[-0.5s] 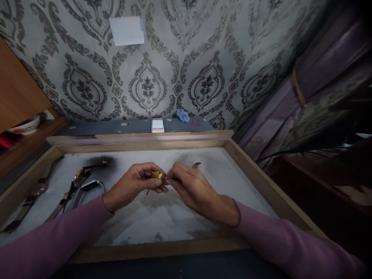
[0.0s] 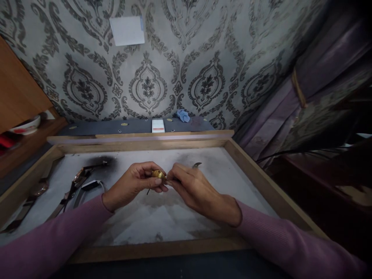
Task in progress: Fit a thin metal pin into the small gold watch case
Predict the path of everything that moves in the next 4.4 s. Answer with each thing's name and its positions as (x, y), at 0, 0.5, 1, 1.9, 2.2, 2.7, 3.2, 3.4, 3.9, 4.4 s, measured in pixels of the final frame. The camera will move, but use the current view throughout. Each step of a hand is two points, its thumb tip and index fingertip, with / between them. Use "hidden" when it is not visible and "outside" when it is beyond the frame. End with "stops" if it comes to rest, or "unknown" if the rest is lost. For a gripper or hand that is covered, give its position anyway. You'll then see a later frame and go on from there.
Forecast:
left hand: (164, 181)/(165, 178) (160, 176)/(160, 171) (162, 177)/(162, 171) (163, 179)/(164, 172) stops
right hand: (170, 179)/(170, 185) (173, 175)/(176, 183) (171, 172)/(175, 179) (171, 171)/(173, 178) stops

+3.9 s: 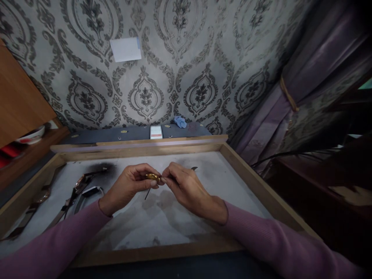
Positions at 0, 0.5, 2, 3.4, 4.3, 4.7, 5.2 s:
left hand: (160, 183)/(160, 178) (160, 183)/(161, 178) (159, 177)/(157, 175) (156, 173)/(157, 178) (160, 177)/(157, 183) stops
right hand: (165, 177)/(166, 184) (165, 177)/(166, 183) (162, 172)/(166, 178) (158, 174)/(163, 180) (157, 175)/(163, 179) (160, 177)/(163, 182) (155, 178)/(161, 183)

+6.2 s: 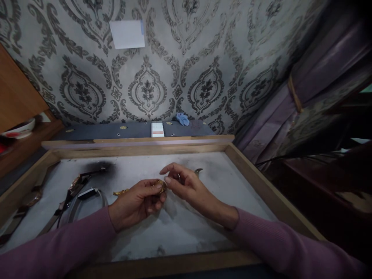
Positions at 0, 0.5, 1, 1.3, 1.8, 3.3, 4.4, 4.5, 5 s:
small gold watch case: (162, 187) (157, 184) stops
thin metal pin: hidden (181, 179) (171, 180) (169, 179) (169, 181) (170, 175) (166, 184) stops
left hand: (166, 185)/(163, 189) (163, 182)/(158, 187) (159, 180)/(154, 186) (162, 181)/(155, 186) (161, 182)/(156, 187) stops
right hand: (164, 178)/(161, 175) (174, 185)/(168, 171) (171, 184)/(164, 185) (170, 181)/(162, 185) (169, 182)/(167, 188) (173, 181)/(169, 179) (170, 186)/(162, 193) stops

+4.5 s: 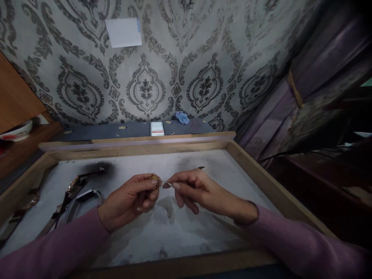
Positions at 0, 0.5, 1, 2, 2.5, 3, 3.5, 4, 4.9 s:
thin metal pin: (166, 183) (166, 183) (166, 185) (165, 187) (166, 189) stops
left hand: (161, 181)/(158, 187) (162, 182)/(158, 188) (163, 183)/(159, 189) (163, 184)/(155, 191) (164, 185)/(156, 194) (163, 188)/(157, 194) (162, 194)/(156, 195) stops
right hand: (169, 185)/(163, 191) (169, 187)/(162, 193) (169, 187)/(162, 192) (169, 190)/(161, 196) (170, 193)/(160, 195) (171, 195)/(161, 199) stops

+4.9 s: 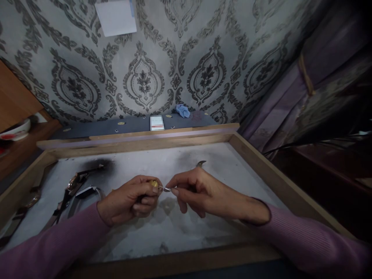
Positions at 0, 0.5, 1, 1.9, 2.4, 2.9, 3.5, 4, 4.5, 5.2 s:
left hand: (162, 193)/(153, 193) (162, 193)/(155, 193) (163, 192)/(154, 194) (162, 193)/(155, 193) (159, 194)/(155, 192) (155, 187)/(154, 188) (159, 189)/(158, 190) stops
right hand: (169, 192)/(161, 196) (170, 193)/(160, 197) (171, 195)/(164, 202) (175, 195)/(170, 206) (173, 193)/(169, 204) (172, 193)/(172, 205) (176, 193)/(173, 205) (173, 191)/(170, 203) (172, 191)/(167, 202) (169, 188)/(164, 198)

